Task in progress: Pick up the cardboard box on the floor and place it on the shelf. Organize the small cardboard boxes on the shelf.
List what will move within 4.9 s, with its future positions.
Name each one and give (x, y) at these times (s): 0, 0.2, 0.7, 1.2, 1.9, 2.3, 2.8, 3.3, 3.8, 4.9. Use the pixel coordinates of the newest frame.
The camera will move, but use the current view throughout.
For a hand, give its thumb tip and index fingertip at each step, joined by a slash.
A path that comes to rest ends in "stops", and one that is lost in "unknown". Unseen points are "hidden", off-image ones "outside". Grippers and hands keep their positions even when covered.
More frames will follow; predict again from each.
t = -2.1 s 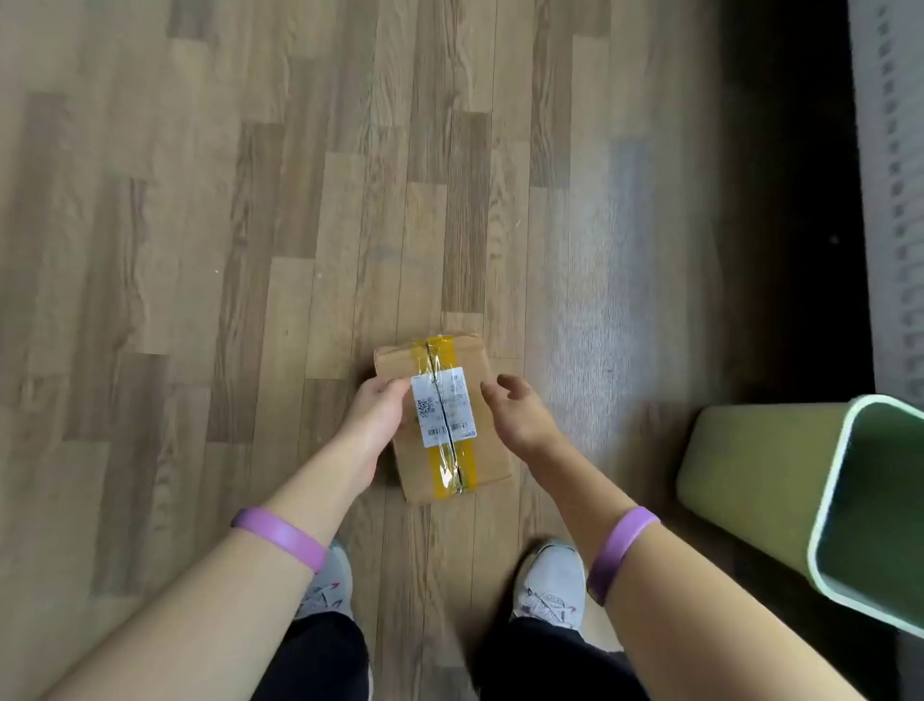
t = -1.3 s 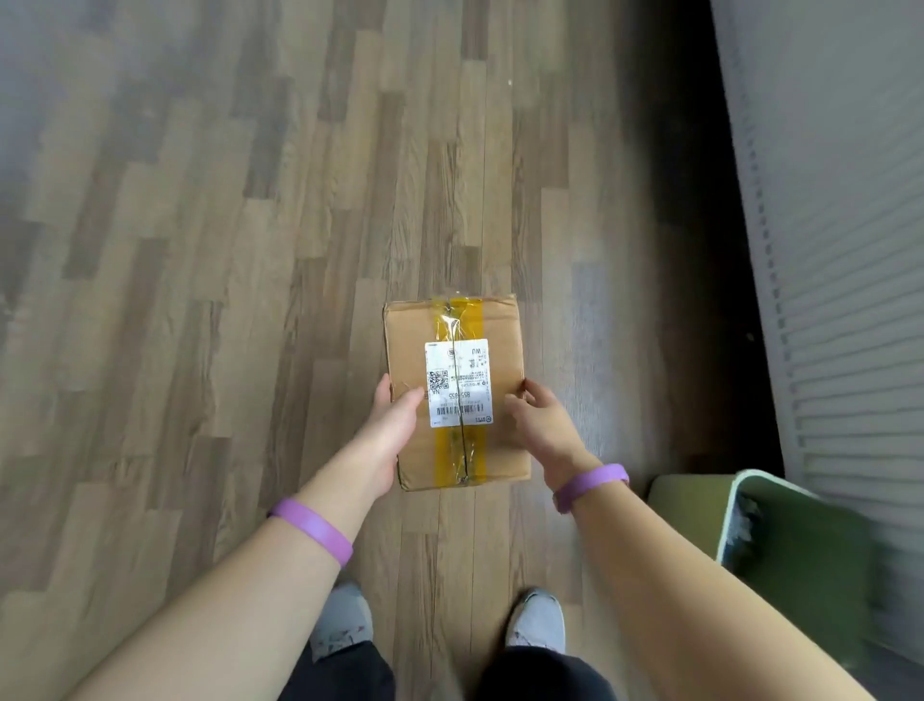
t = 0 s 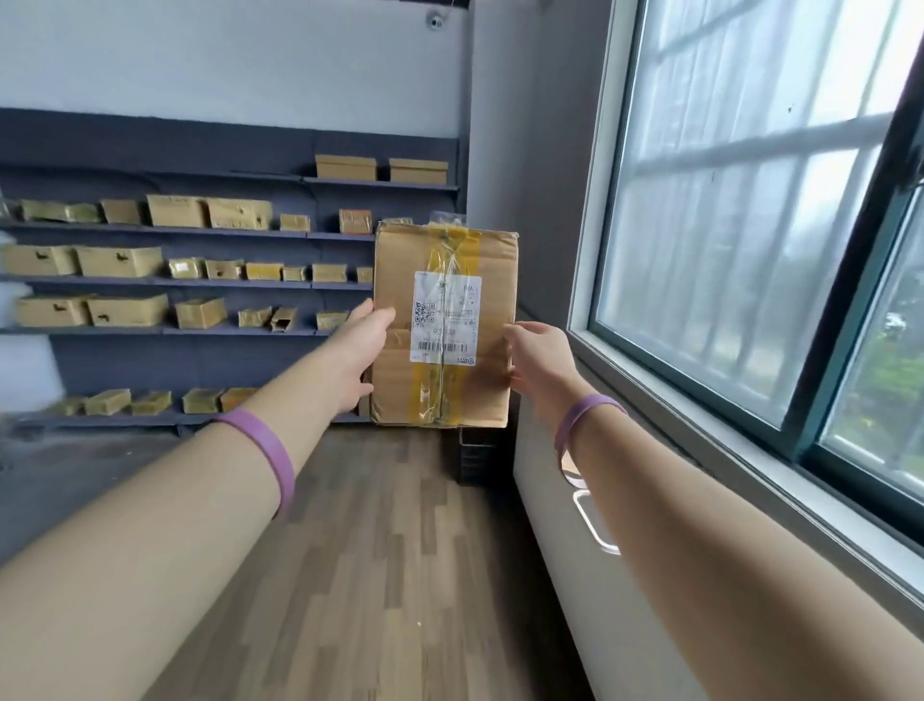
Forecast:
cardboard box with yellow tape and white label: (445, 327) (434, 290) (421, 264) (430, 250) (427, 242) (424, 234) (428, 231) (433, 226) (431, 221) (441, 232)
left hand: (390, 309)/(370, 296) (379, 273)/(363, 264) (379, 247)/(368, 240) (406, 235)/(395, 229) (407, 232)/(399, 227) (404, 225)/(398, 220) (414, 224)/(409, 219) (421, 220)/(417, 215) (415, 217)/(414, 212) (426, 222)/(424, 218)
right hand: (503, 336)/(491, 344) (473, 293)/(465, 302) (448, 263)/(440, 265) (460, 249)/(452, 249) (446, 243)/(440, 244) (437, 233)/(437, 231) (442, 230)/(441, 227) (446, 224)/(446, 222) (439, 221)/(438, 220) (444, 219)/(446, 216)

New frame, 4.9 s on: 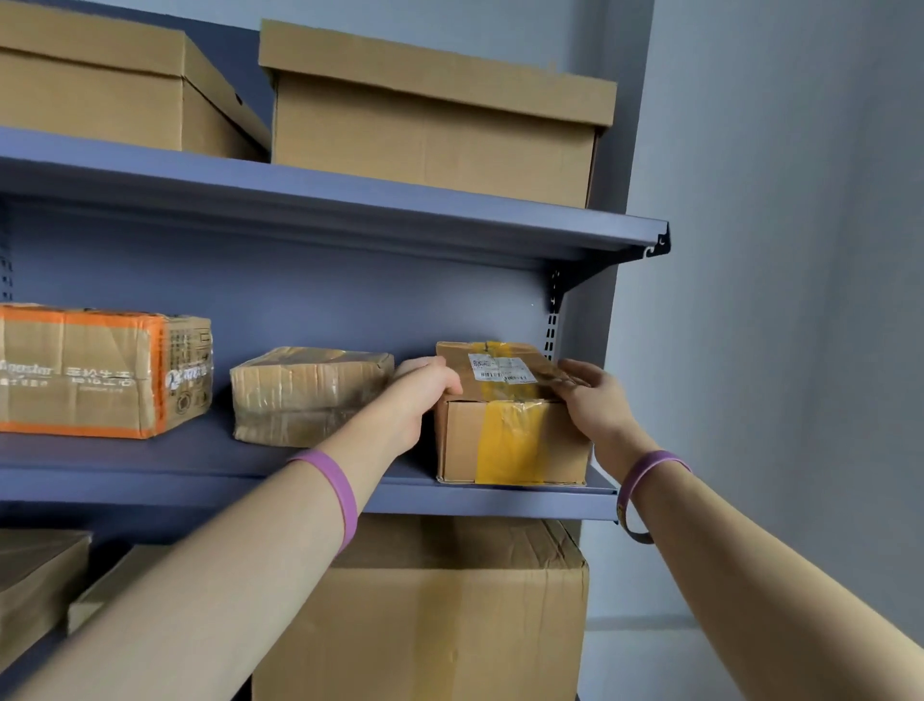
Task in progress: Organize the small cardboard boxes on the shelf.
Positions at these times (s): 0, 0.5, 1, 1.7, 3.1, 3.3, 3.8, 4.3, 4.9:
cardboard box with yellow tape and white label: (510, 415) (512, 422) (538, 422) stops
small cardboard box wrapped in shiny clear tape: (309, 396) (309, 396) (309, 396) (321, 398) (314, 382) (301, 365) (297, 381) (321, 382) (306, 371)
left hand: (458, 393)/(449, 364) (459, 359)/(452, 349) (308, 329)/(305, 309) (285, 397)/(263, 386) (253, 364)/(282, 351) (260, 357)/(275, 336) (238, 361)/(266, 357) (227, 342)/(253, 352) (249, 383)/(251, 357)
right hand: (555, 379)/(557, 363) (556, 353)/(563, 354) (385, 319)/(387, 307) (381, 366)/(380, 385) (324, 404)/(365, 387) (334, 357)/(340, 376) (373, 359)/(353, 369) (336, 368)/(384, 380) (385, 365)/(357, 367)

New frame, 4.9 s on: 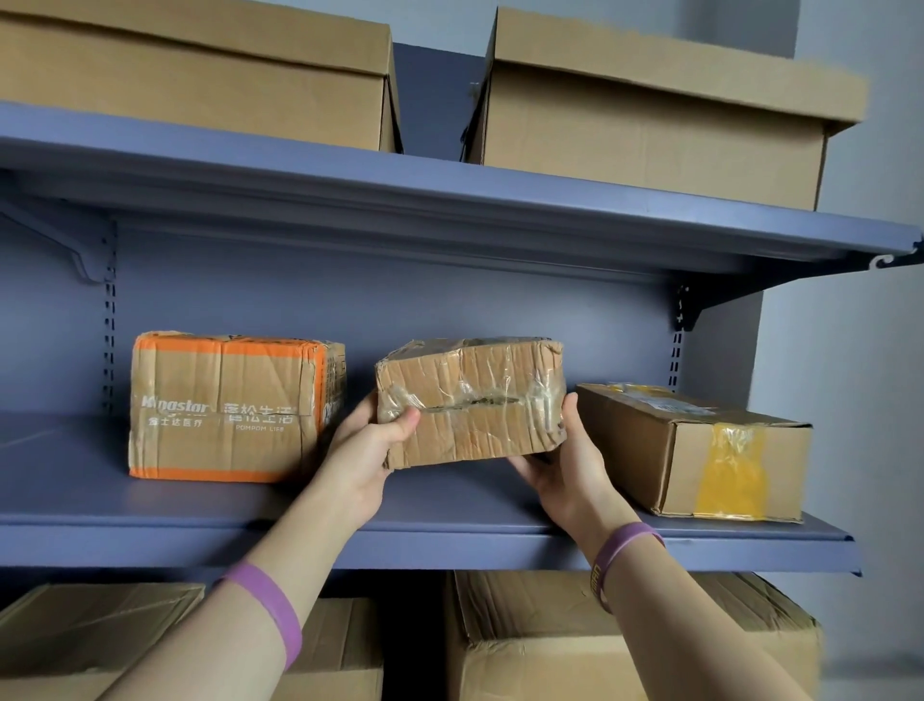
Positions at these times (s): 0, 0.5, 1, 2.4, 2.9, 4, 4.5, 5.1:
small cardboard box wrapped in shiny clear tape: (471, 402) (456, 403) (441, 403) (473, 414) (462, 402) (467, 386) (475, 405) (466, 404)
left hand: (420, 417)/(415, 387) (380, 412)/(383, 386) (387, 391)/(406, 399) (385, 371)/(398, 391) (402, 387)/(406, 380) (404, 381)/(393, 387) (410, 419)/(407, 391) (395, 386)/(389, 405)
right hand: (566, 393)/(522, 396) (512, 409)/(508, 403) (505, 414)/(497, 420) (508, 421)/(545, 401) (524, 391)/(532, 393) (472, 429)/(521, 396) (520, 402)/(535, 396) (489, 435)/(529, 405)

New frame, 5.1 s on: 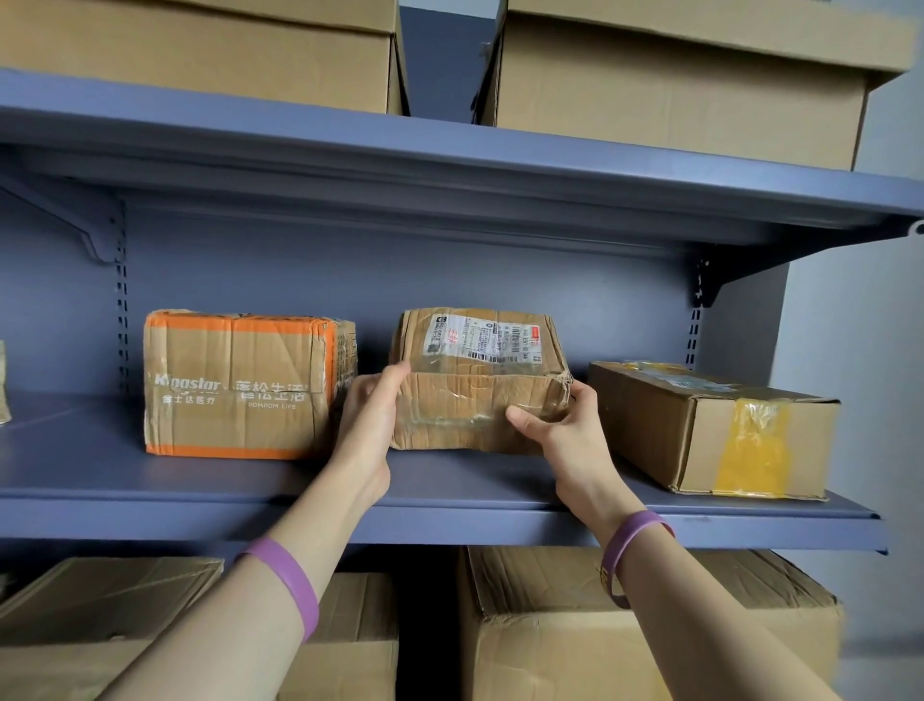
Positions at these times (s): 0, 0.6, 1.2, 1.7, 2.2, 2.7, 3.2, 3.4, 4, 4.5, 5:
small cardboard box wrapped in shiny clear tape: (479, 380) (485, 379) (480, 373) (485, 407) stops
orange-trimmed Kingstar cardboard box: (248, 384) (248, 384) (248, 384) (248, 384) (248, 384) (248, 384) (253, 386) (222, 361) (192, 364) (151, 346) (158, 364)
left hand: (407, 363)/(400, 382) (411, 423)/(390, 349) (412, 349)/(397, 377) (419, 437)/(419, 384) (421, 387)/(411, 329) (223, 366)/(197, 306) (197, 397)/(188, 392) (164, 376)/(164, 370) (130, 368)/(111, 343) (111, 370)/(131, 337) (63, 359)/(127, 350)
right hand: (502, 412)/(543, 382) (547, 397)/(563, 359) (515, 391)/(549, 370) (531, 434)/(554, 394) (517, 404)/(543, 338) (312, 392)/(357, 341) (298, 402)/(334, 382) (299, 358)/(305, 361) (232, 365)/(246, 370) (196, 358)/(232, 376) (232, 339)/(304, 363)

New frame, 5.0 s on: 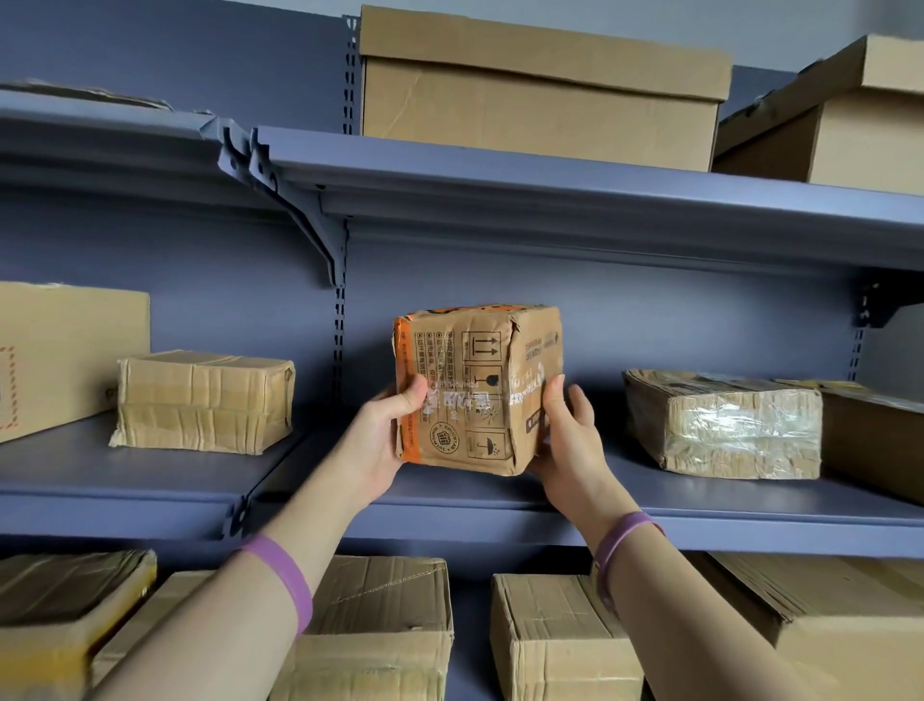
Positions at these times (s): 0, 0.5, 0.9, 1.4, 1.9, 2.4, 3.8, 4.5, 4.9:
orange-trimmed Kingstar cardboard box: (478, 387) (493, 388) (475, 382) (458, 381) (455, 386) (478, 375) (496, 382) (469, 375) (487, 359)
left hand: (429, 385)/(446, 374) (413, 360)/(406, 355) (433, 368)/(417, 354) (384, 369)/(376, 375) (391, 362)/(374, 358) (470, 387)/(445, 351) (393, 368)/(389, 356) (393, 350)/(402, 350) (422, 390)/(430, 354)
right hand: (549, 367)/(560, 384) (530, 376)/(551, 395) (584, 380)/(554, 394) (542, 379)/(525, 386) (507, 397)/(523, 394) (511, 397)/(533, 401) (574, 369)/(567, 384) (525, 411)/(531, 379) (544, 382)/(551, 372)

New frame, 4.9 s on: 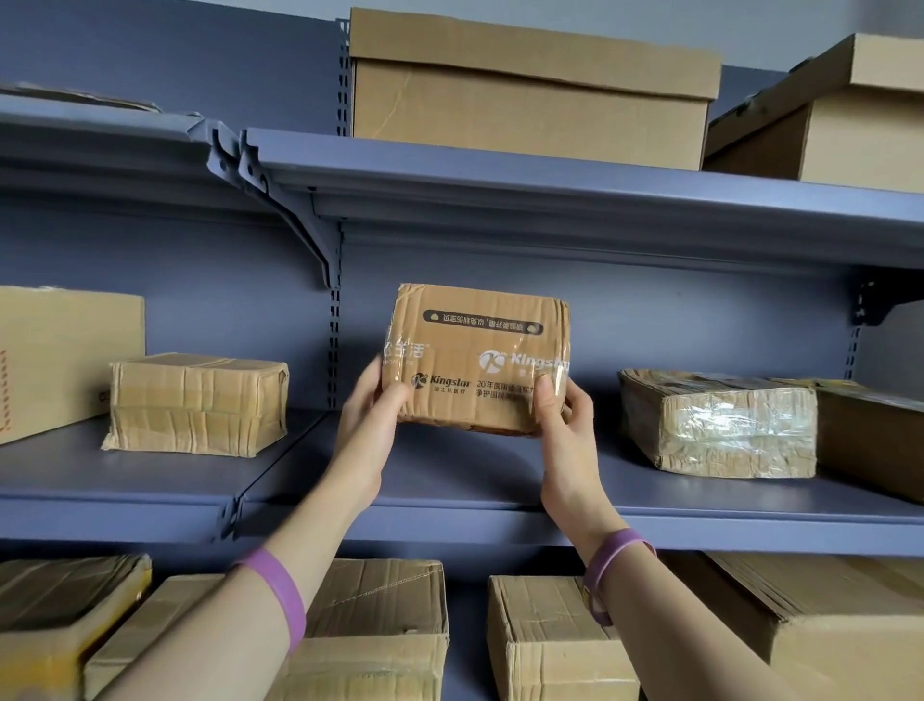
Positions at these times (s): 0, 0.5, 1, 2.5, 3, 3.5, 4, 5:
orange-trimmed Kingstar cardboard box: (478, 358) (484, 371) (468, 357) (478, 388) (490, 405) stops
small plain creased cardboard box: (198, 405) (198, 405) (198, 405) (198, 405) (198, 405) (198, 405) (198, 405) (210, 385)
left hand: (414, 390)/(423, 354) (413, 358)/(401, 397) (389, 367)/(387, 369) (413, 400)/(409, 388) (422, 408)/(398, 387) (308, 370)/(305, 329) (156, 384)/(117, 340) (138, 375)/(134, 364)
right hand: (537, 381)/(544, 371) (533, 397)/(551, 387) (505, 390)/(535, 364) (530, 419)/(542, 394) (547, 441)/(585, 390) (391, 395)/(398, 329) (207, 401)/(279, 367) (247, 388)/(229, 392)

